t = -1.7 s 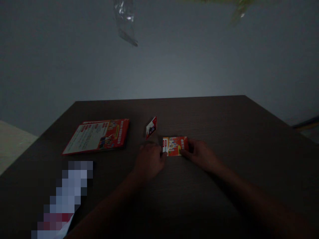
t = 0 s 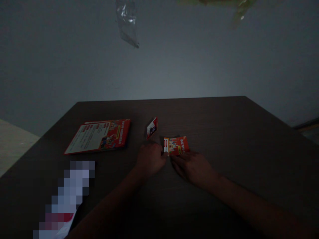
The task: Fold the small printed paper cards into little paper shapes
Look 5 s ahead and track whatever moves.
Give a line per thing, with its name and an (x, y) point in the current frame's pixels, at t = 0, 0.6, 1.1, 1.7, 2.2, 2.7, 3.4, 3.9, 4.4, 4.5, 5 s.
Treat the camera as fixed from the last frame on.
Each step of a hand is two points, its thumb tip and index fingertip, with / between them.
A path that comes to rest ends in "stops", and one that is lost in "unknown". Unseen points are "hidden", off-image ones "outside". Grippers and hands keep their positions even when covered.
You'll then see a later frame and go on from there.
red and white printed paper card: (176, 146) (175, 147) (175, 147) (173, 147) (173, 147) (174, 143) (175, 152) (176, 150) (176, 150) stops
left hand: (166, 153)/(161, 157) (166, 154)/(161, 158) (166, 153)/(161, 158) (162, 155)/(160, 158) (163, 154)/(162, 145) (166, 151)/(166, 152) (167, 152)/(168, 150) (167, 150)/(167, 152) (166, 150)/(167, 152) (166, 150)/(167, 152) (164, 154)/(166, 156)
right hand: (175, 164)/(173, 161) (186, 161)/(188, 164) (180, 153)/(181, 154) (178, 153)/(180, 155) (177, 154)/(180, 155) (180, 150)/(181, 145) (183, 159)/(178, 157) (180, 167)/(175, 158) stops

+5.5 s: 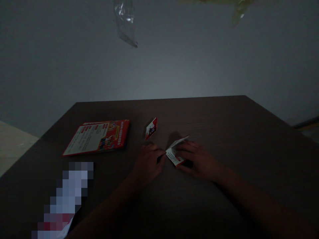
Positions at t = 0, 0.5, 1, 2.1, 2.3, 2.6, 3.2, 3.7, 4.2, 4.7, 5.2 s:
red and white printed paper card: (175, 151) (176, 148) (176, 146) (181, 142) stops
left hand: (165, 156)/(168, 155) (165, 155)/(167, 155) (165, 155)/(167, 155) (177, 165)/(178, 154) (177, 165)/(177, 152) (177, 166)/(178, 152) (176, 162)/(173, 149) (176, 161)/(173, 148) (175, 161)/(172, 149) (173, 160)/(169, 149) (174, 160)/(172, 148)
right hand: (180, 167)/(177, 159) (180, 164)/(176, 158) (181, 155)/(175, 156) (183, 146)/(183, 149) (183, 145)/(183, 149) (183, 145)/(183, 149) (183, 145)/(185, 150) stops

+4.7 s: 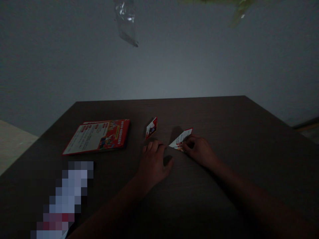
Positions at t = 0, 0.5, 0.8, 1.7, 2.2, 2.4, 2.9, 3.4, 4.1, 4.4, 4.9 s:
right hand: (183, 144)/(186, 150) (184, 144)/(186, 150) (183, 144)/(186, 149) (184, 144)/(185, 149) (185, 145)/(184, 143) (180, 153)/(176, 147) (177, 155)/(173, 148) (177, 155)/(173, 147) (177, 157)/(172, 148) (177, 157)/(173, 149) (178, 156)/(174, 150)

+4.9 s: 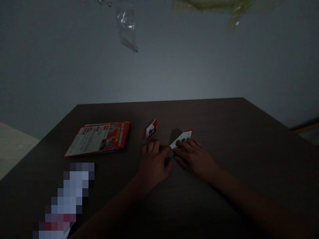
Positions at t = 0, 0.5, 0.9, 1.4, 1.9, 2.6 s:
red and white printed paper card: (181, 140) (181, 142) (182, 144) (183, 145) (184, 148) (182, 158)
right hand: (178, 158)/(174, 152) (184, 160)/(182, 158) (190, 163)/(187, 162) (196, 146)/(193, 146) (184, 141)/(183, 138) (187, 146)/(187, 143)

